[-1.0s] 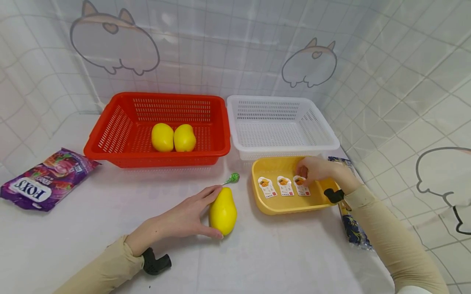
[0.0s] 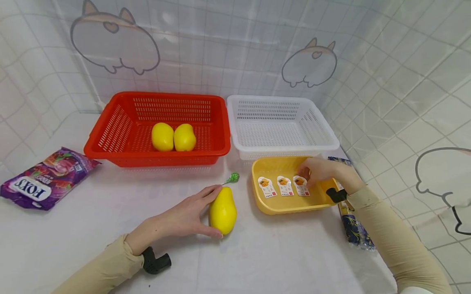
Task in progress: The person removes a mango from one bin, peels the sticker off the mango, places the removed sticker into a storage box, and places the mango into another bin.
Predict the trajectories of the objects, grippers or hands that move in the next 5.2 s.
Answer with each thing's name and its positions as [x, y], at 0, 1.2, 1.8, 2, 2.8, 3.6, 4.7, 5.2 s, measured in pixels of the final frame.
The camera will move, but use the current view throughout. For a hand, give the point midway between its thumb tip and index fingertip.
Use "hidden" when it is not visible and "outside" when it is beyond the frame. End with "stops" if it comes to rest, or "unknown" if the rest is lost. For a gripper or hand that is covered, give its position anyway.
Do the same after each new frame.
right hand: [297, 184] [280, 170] [250, 184] [244, 185] [223, 202] [216, 204] stops

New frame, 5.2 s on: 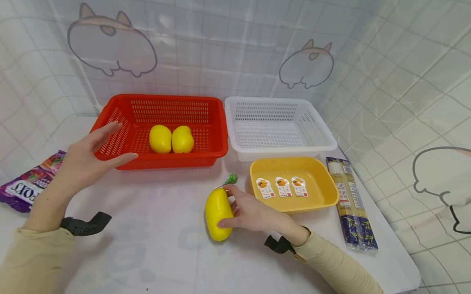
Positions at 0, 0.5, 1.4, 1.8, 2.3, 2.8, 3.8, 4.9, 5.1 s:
yellow mango: [219, 215] [218, 215] [217, 216] [217, 213] [218, 213] [218, 209] [213, 177] [205, 152] [205, 148]
left hand: [116, 138] [93, 137] [88, 141] stops
right hand: [212, 207] [211, 206] [209, 209] [211, 205] [211, 205] [212, 199] [204, 168] [194, 142] [194, 137]

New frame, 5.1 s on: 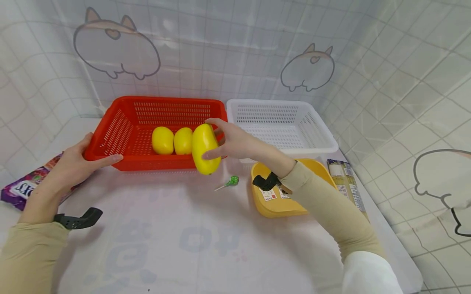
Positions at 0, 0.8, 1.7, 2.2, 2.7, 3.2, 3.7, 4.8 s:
yellow mango: [206, 149] [202, 133] [200, 124] [200, 124] [203, 131] [203, 135] [203, 139] [199, 141]
right hand: [196, 138] [191, 123] [188, 114] [189, 115] [191, 122] [193, 125] [192, 132] [189, 135]

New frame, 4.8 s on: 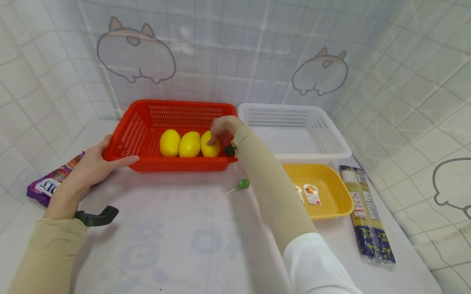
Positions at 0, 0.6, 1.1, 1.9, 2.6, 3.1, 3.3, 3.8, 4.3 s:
right hand: [201, 138] [199, 136] [200, 136] [201, 134] [202, 131] [203, 135] [203, 138] [205, 150] [212, 159]

